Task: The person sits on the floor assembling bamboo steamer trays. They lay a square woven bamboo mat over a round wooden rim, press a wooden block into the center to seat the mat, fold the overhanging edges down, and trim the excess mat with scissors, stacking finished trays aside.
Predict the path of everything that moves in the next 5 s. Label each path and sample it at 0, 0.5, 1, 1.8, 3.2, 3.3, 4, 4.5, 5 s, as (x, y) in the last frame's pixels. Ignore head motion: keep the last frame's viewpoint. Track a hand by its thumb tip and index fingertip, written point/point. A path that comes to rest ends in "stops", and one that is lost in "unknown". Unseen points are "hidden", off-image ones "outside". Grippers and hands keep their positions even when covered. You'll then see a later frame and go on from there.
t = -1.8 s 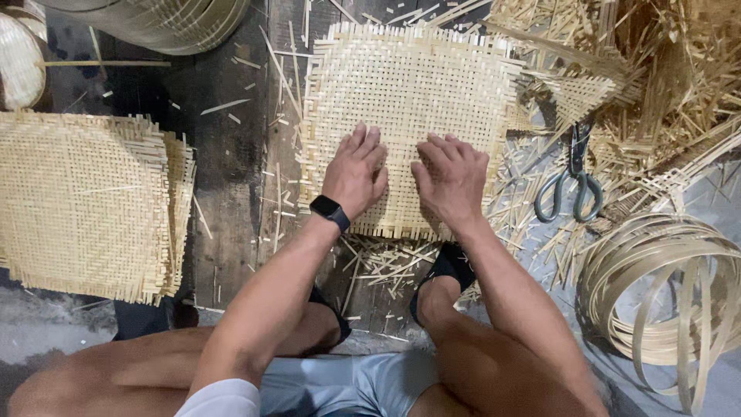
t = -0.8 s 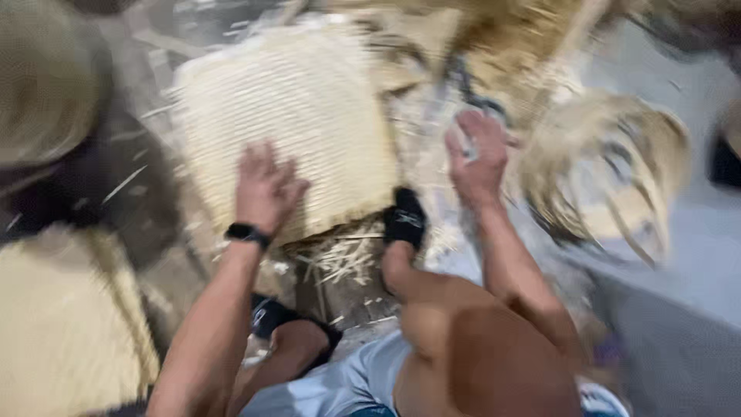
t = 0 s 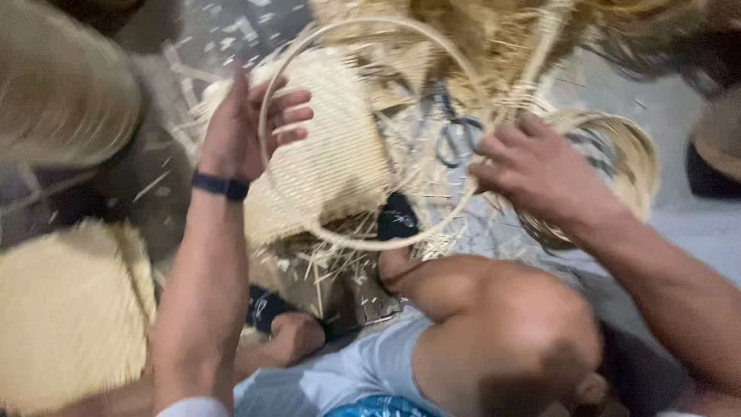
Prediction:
square woven bamboo mat: (303, 145) (303, 145) (303, 145) (303, 145) (304, 136) (298, 140) (309, 152) (302, 164) (290, 142)
thin bamboo hoop: (376, 133) (299, 111) (281, 125) (300, 142) (306, 139) (300, 142) (310, 152) (302, 165) (293, 139)
left hand: (241, 75)/(281, 83) (178, 118)/(200, 133) (177, 141)/(197, 146) (240, 168)/(230, 165) (276, 76)/(275, 72) (279, 74)/(273, 76) (288, 78)/(278, 103) (247, 114)/(246, 133) (152, 260)/(145, 250)
right hand: (495, 183)/(477, 164) (408, 32)/(397, 67) (382, 72)/(378, 83) (366, 118)/(370, 112) (300, 150)/(293, 116) (298, 89)/(294, 74) (336, 85)/(347, 105) (331, 88)/(336, 104) (333, 107)/(335, 112)

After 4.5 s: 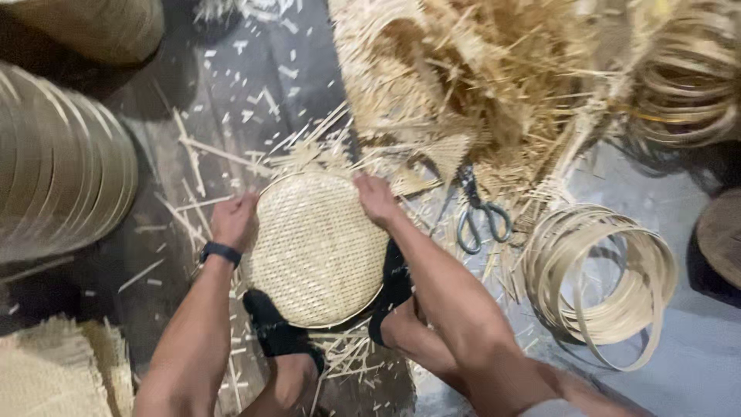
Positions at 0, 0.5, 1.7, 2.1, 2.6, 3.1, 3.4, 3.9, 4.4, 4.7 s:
square woven bamboo mat: (315, 248) (307, 231) (307, 231) (307, 231) (307, 231) (307, 231) (313, 220) (334, 254) (325, 237) (327, 248)
thin bamboo hoop: (316, 249) (311, 228) (311, 228) (311, 228) (311, 228) (311, 228) (313, 224) (330, 236) (325, 244) (327, 254)
round wooden block: hidden hidden hidden hidden hidden hidden hidden (321, 223) (324, 245) (327, 255)
tall stack of bamboo trays: (58, 168) (58, 168) (24, 98) outside outside stops
left hand: (256, 188)/(252, 203) (134, 363)/(124, 344) outside outside outside (117, 382)/(99, 359) (237, 215)/(220, 223) (178, 251)/(212, 233) (306, 249)/(258, 239) (312, 272)/(265, 248)
right hand: (352, 167)/(353, 178) (357, 194)/(357, 197) (102, 98)/(119, 106) (10, 100)/(32, 125) (186, 130)/(200, 132) (448, 247)/(450, 238) (384, 213)/(390, 206) (432, 199)/(409, 202) (355, 235)/(360, 203) (343, 253)/(341, 215)

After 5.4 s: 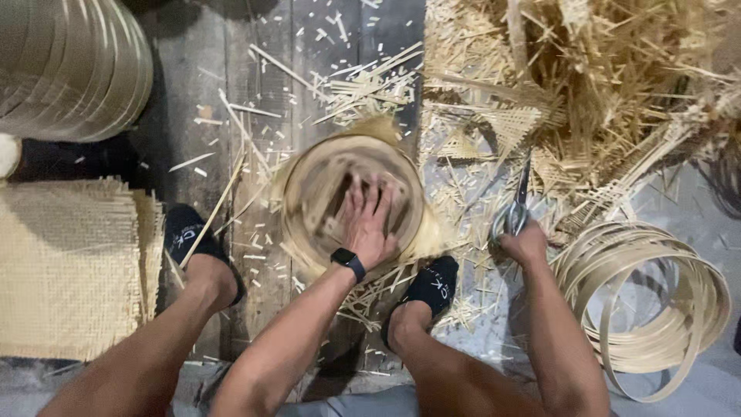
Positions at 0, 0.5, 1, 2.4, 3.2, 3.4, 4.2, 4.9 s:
square woven bamboo mat: (357, 203) (356, 200) (355, 201) (349, 209) (348, 213) (345, 213) (345, 208) (349, 213)
dark metal scissors: (518, 205) (441, 200) (439, 194) (439, 194) (428, 187) (434, 194) (443, 198) hidden
left hand: (393, 231)/(383, 179) (390, 229)/(401, 188) (385, 242)/(406, 207) (399, 210)/(346, 170) (384, 248)/(376, 187) (371, 261)/(380, 200) (391, 228)/(356, 191) (366, 261)/(370, 212)
right hand: (501, 234)/(518, 223) (442, 221)/(462, 209) (445, 213)/(463, 201) (451, 210)/(462, 198) (436, 203)/(455, 194) (440, 202)/(456, 197) (442, 199)/(450, 187) (443, 193)/(452, 186)

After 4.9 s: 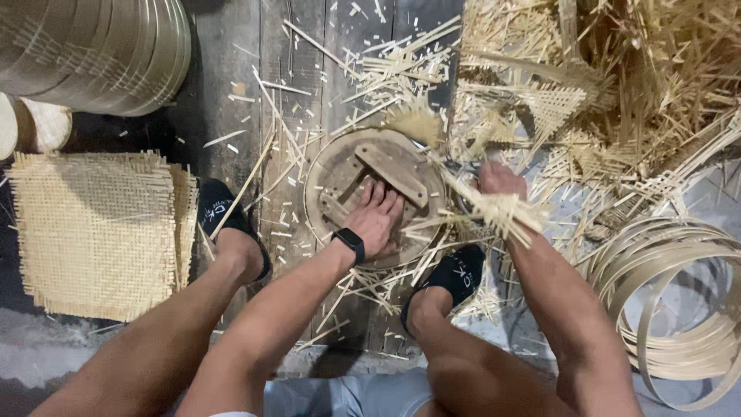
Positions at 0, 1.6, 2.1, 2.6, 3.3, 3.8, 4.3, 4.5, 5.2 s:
square woven bamboo mat: (376, 197) (368, 202) hidden hidden hidden hidden hidden (380, 177) (370, 164)
thin bamboo hoop: (376, 199) (368, 203) (375, 185) (372, 186) (366, 209) (367, 202) (369, 199) (380, 177) (371, 161)
round wooden block: (376, 199) (368, 206) (376, 184) (369, 189) (368, 207) (368, 207) (367, 200) (378, 177) (377, 156)
dark metal scissors: hidden (566, 180) hidden hidden (533, 193) stops
left hand: (391, 247)/(398, 197) (365, 241)/(388, 229) (373, 214)/(390, 206) (385, 146)/(388, 139) (407, 143)/(395, 141) (316, 167)/(312, 168) (315, 222)/(317, 229) (324, 216)/(326, 223) (340, 211)/(323, 210)
right hand: (475, 181)/(485, 174) (555, 183)/(573, 183) unknown

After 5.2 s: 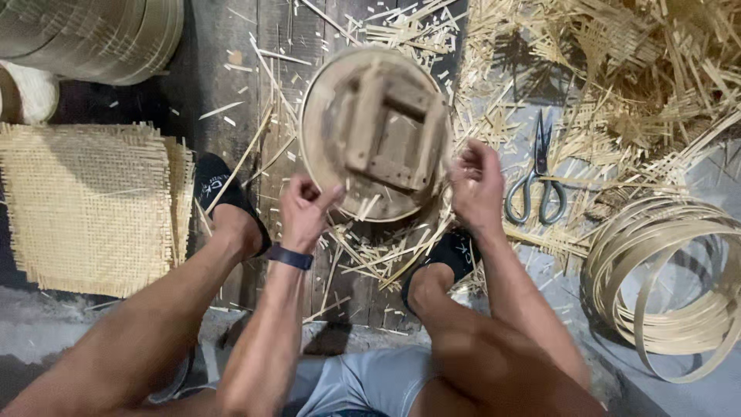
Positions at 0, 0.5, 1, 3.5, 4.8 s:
square woven bamboo mat: (373, 139) (402, 95) (342, 112) hidden hidden
thin bamboo hoop: (374, 136) (402, 87) (342, 112) hidden hidden
round wooden block: (382, 130) (452, 190) (441, 154) (383, 121) (383, 121)
left hand: (342, 187)/(324, 187) (340, 125)/(335, 97) (251, 45)/(261, 58) (17, 35)/outside outside
right hand: (453, 163)/(468, 145) (503, 178)/(466, 157) (455, 187)/(426, 186) (447, 194)/(448, 200) (445, 196)/(447, 199)

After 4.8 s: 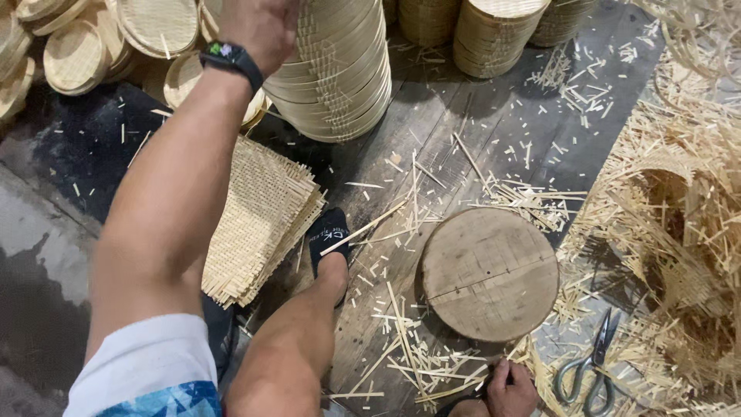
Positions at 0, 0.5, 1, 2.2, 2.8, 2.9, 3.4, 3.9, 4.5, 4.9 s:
square woven bamboo mat: (237, 214) (237, 214) (237, 214) (189, 197) (200, 209) (204, 194) (247, 210) (265, 214) (245, 201) (293, 158)
left hand: (287, 5)/(297, 4) (286, 23)/outside (284, 260)/(252, 222) (183, 230)/(180, 220) (213, 208)/(215, 201) (196, 200)/(194, 200) (160, 213)/(134, 214) (280, 289)/(275, 254) (210, 200)/(214, 197) (255, 181)/(268, 186)
right hand: (502, 355)/(501, 357) (502, 358)/(500, 363) (502, 362)/(499, 364) (508, 353)/(505, 356) (512, 357)/(507, 360) (512, 355)/(508, 359) (508, 347)/(506, 349) (497, 372)/(497, 368) (493, 361)/(494, 360) (497, 365)/(497, 363)

